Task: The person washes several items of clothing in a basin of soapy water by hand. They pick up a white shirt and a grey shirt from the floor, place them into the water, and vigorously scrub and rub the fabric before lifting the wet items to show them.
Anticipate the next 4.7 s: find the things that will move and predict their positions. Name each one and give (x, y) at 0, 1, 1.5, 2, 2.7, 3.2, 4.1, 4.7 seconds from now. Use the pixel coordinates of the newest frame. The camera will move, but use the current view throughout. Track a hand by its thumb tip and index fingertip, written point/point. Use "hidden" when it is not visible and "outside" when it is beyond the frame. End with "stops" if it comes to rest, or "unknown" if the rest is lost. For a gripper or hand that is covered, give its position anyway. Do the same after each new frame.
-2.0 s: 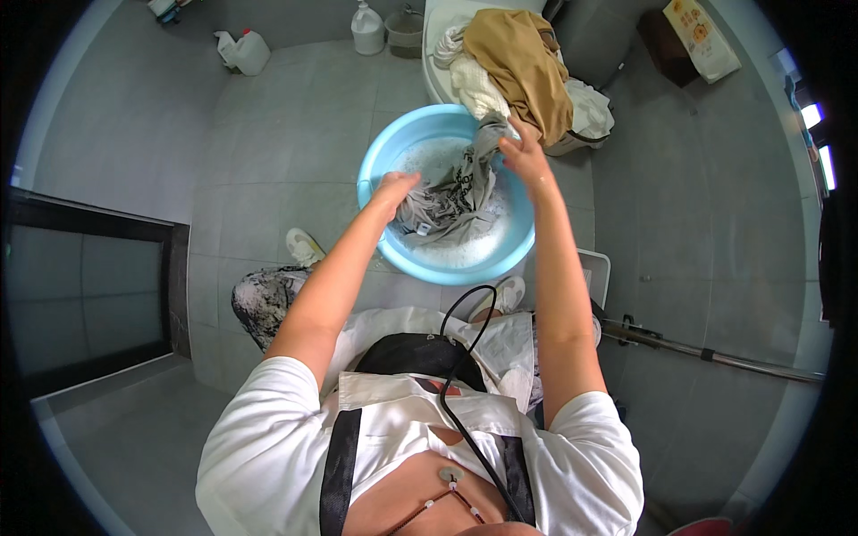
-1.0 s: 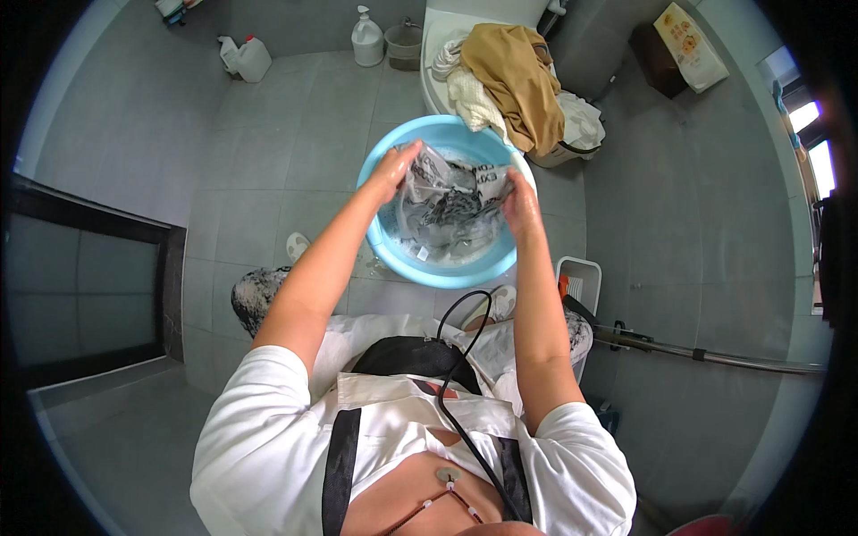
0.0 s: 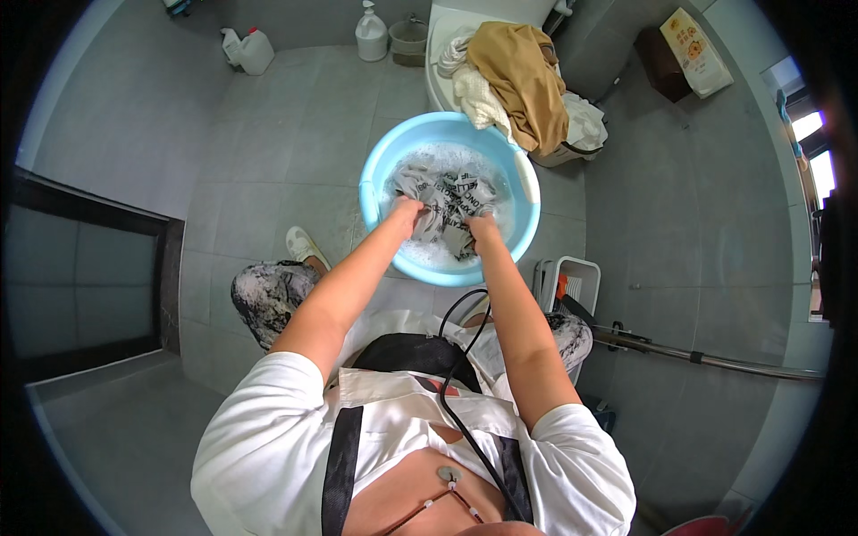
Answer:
grey shirt with black lettering: (446, 204) (450, 221) (463, 211) (452, 207) (453, 225) (461, 206) (469, 217) (445, 215)
left hand: (423, 201)/(422, 197) (422, 174)/(420, 171) (442, 170)/(455, 181) (430, 192)/(423, 169) (432, 197)/(427, 184) (435, 206)/(434, 206) (438, 244)/(449, 246) (408, 169)/(413, 170)
right hand: (466, 210)/(469, 210) (464, 214)/(462, 205) (488, 206)/(469, 184) (466, 212)/(466, 171) (465, 225)/(464, 217) (487, 187)/(480, 148) (482, 210)/(489, 181) (468, 202)/(474, 190)

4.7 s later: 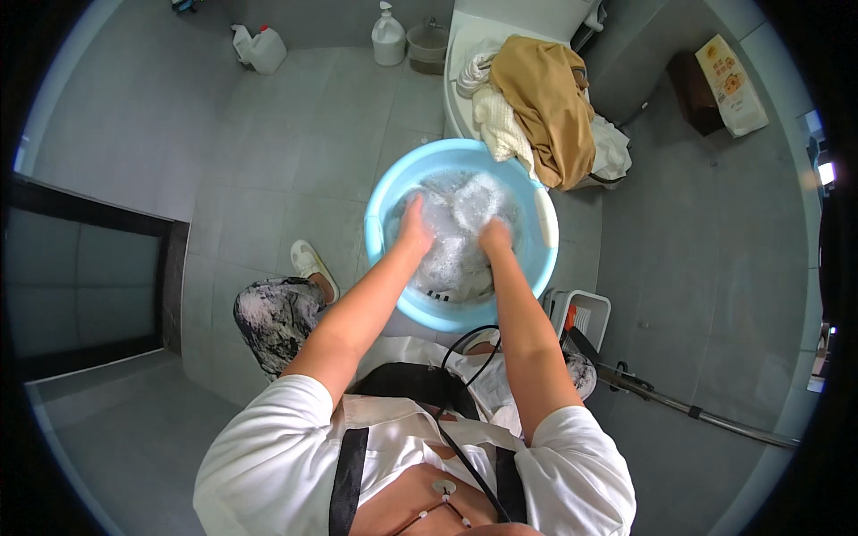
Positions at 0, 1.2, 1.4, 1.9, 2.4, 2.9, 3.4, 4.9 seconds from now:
left hand: (418, 194)/(424, 194) (420, 183)/(422, 183) (432, 195)/(426, 193) (435, 183)/(457, 192) (451, 190)/(461, 198) (430, 163)/(441, 171) (448, 203)/(431, 177) (446, 189)/(462, 195)
right hand: (481, 232)/(488, 218) (490, 206)/(504, 198) (472, 236)/(479, 221) (467, 226)/(460, 207) (456, 220)/(464, 219) (511, 250)/(498, 227) (480, 238)/(483, 210) (477, 217)/(487, 210)

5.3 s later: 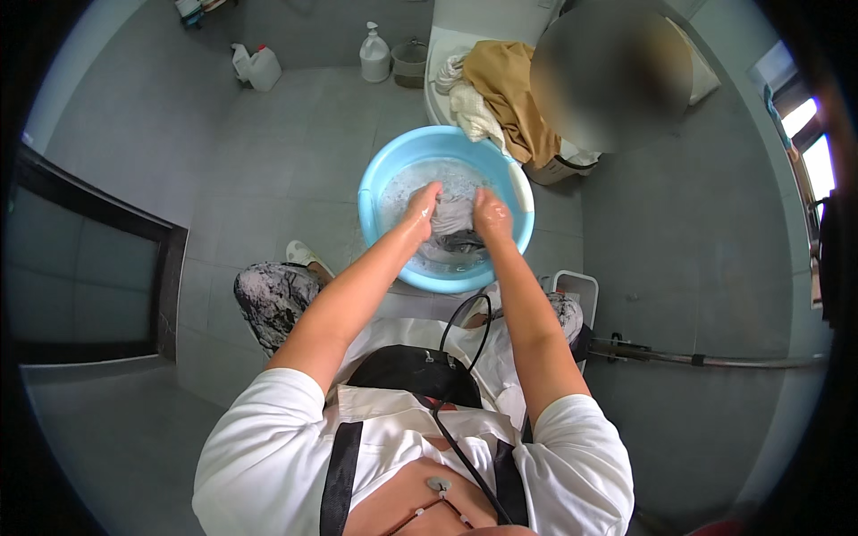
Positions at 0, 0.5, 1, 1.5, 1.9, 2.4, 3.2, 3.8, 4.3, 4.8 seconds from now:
grey shirt with black lettering: (454, 225) (438, 220) (440, 214) (430, 209) (457, 206) (450, 205) (441, 231) (440, 223) (451, 207) (440, 235)
left hand: (437, 180)/(443, 186) (405, 175)/(416, 180) (419, 174)/(435, 179) (429, 163)/(440, 167) (431, 158)/(438, 171) (425, 162)/(425, 170) (427, 193)/(426, 185) (434, 163)/(456, 174) (428, 165)/(430, 167) (422, 206)/(426, 193)
right hand: (482, 191)/(484, 201) (462, 213)/(460, 202) (452, 213)/(456, 195) (434, 204)/(439, 181) (469, 176)/(472, 169) (478, 175)/(475, 176) (461, 212)/(463, 206) (431, 200)/(436, 185) (474, 176)/(477, 176) (461, 216)/(459, 191)

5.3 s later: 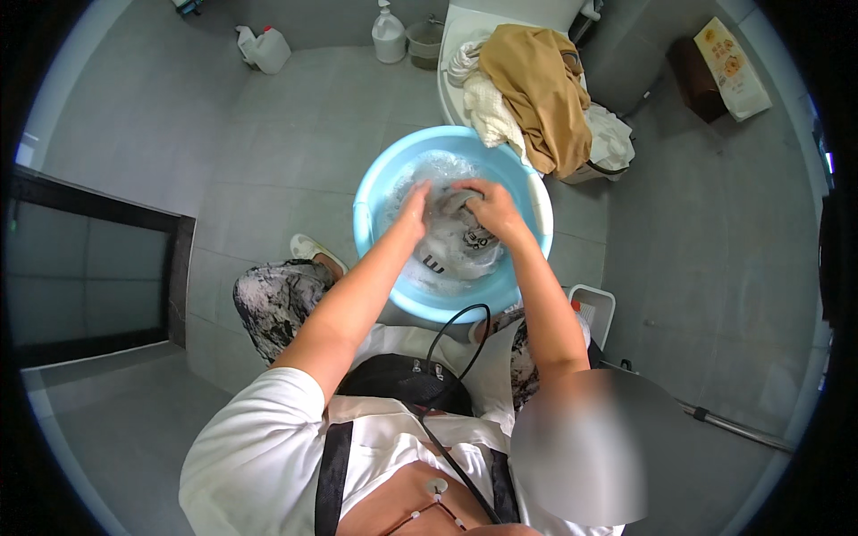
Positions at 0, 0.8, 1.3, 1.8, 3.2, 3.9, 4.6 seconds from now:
grey shirt with black lettering: (454, 230) (461, 229) (467, 199) (458, 226) (460, 236) (479, 188) (457, 233)
left hand: (428, 182)/(432, 180) (457, 171)/(466, 179) (411, 166)/(409, 174) (442, 214)/(444, 189) (457, 185)/(469, 194) (413, 155)/(408, 141) (434, 228)/(433, 227)
right hand: (472, 202)/(462, 191) (469, 189)/(477, 197) (542, 166)/(529, 163) (478, 219)/(476, 182) (469, 196)/(474, 203) (548, 163)/(544, 150) (479, 234)/(479, 217)

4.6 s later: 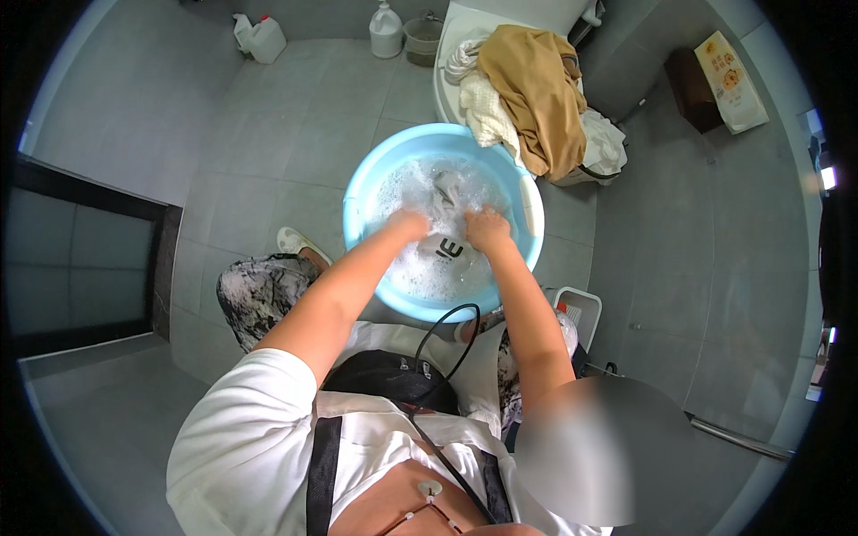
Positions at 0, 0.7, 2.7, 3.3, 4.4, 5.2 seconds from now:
grey shirt with black lettering: (446, 230) (465, 213) (422, 221) (453, 224) (459, 237) (452, 230)
left hand: (423, 225)/(422, 224) (414, 202)/(425, 196) (424, 162)/(458, 179) (448, 173)/(457, 181) (440, 177)/(456, 186) (449, 183)/(465, 192)
right hand: (468, 232)/(469, 216) (491, 195)/(494, 163) (394, 242)/(401, 207) (483, 190)/(489, 194) (476, 236)/(484, 230) (465, 212)/(478, 203)

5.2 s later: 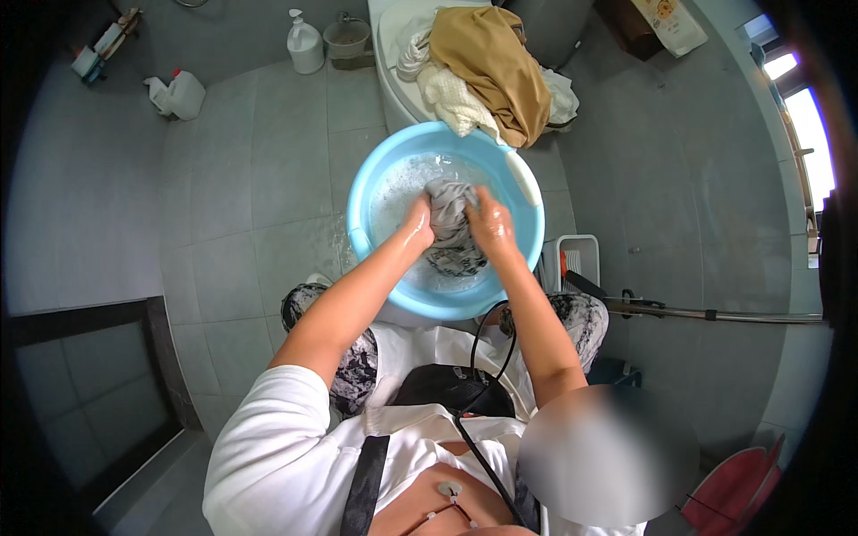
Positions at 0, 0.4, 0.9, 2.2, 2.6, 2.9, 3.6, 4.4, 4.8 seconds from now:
grey shirt with black lettering: (453, 225) (496, 194) (470, 227) (426, 234) (421, 230) (445, 221) (438, 224) (437, 240) (463, 218)
left hand: (434, 181)/(450, 185) (464, 220)/(454, 188) (449, 264)/(451, 261) (420, 182)/(436, 187) (418, 188)/(436, 191) (410, 163)/(415, 174) (417, 190)/(405, 179) (432, 186)/(448, 191) (412, 166)/(421, 165)
right hand: (464, 206)/(470, 192) (541, 159)/(512, 154) (474, 196)/(477, 192) (429, 208)/(435, 206) (422, 204)/(430, 192) (475, 193)/(480, 188) (464, 219)/(463, 206) (438, 192)/(446, 199) (507, 190)/(495, 187)

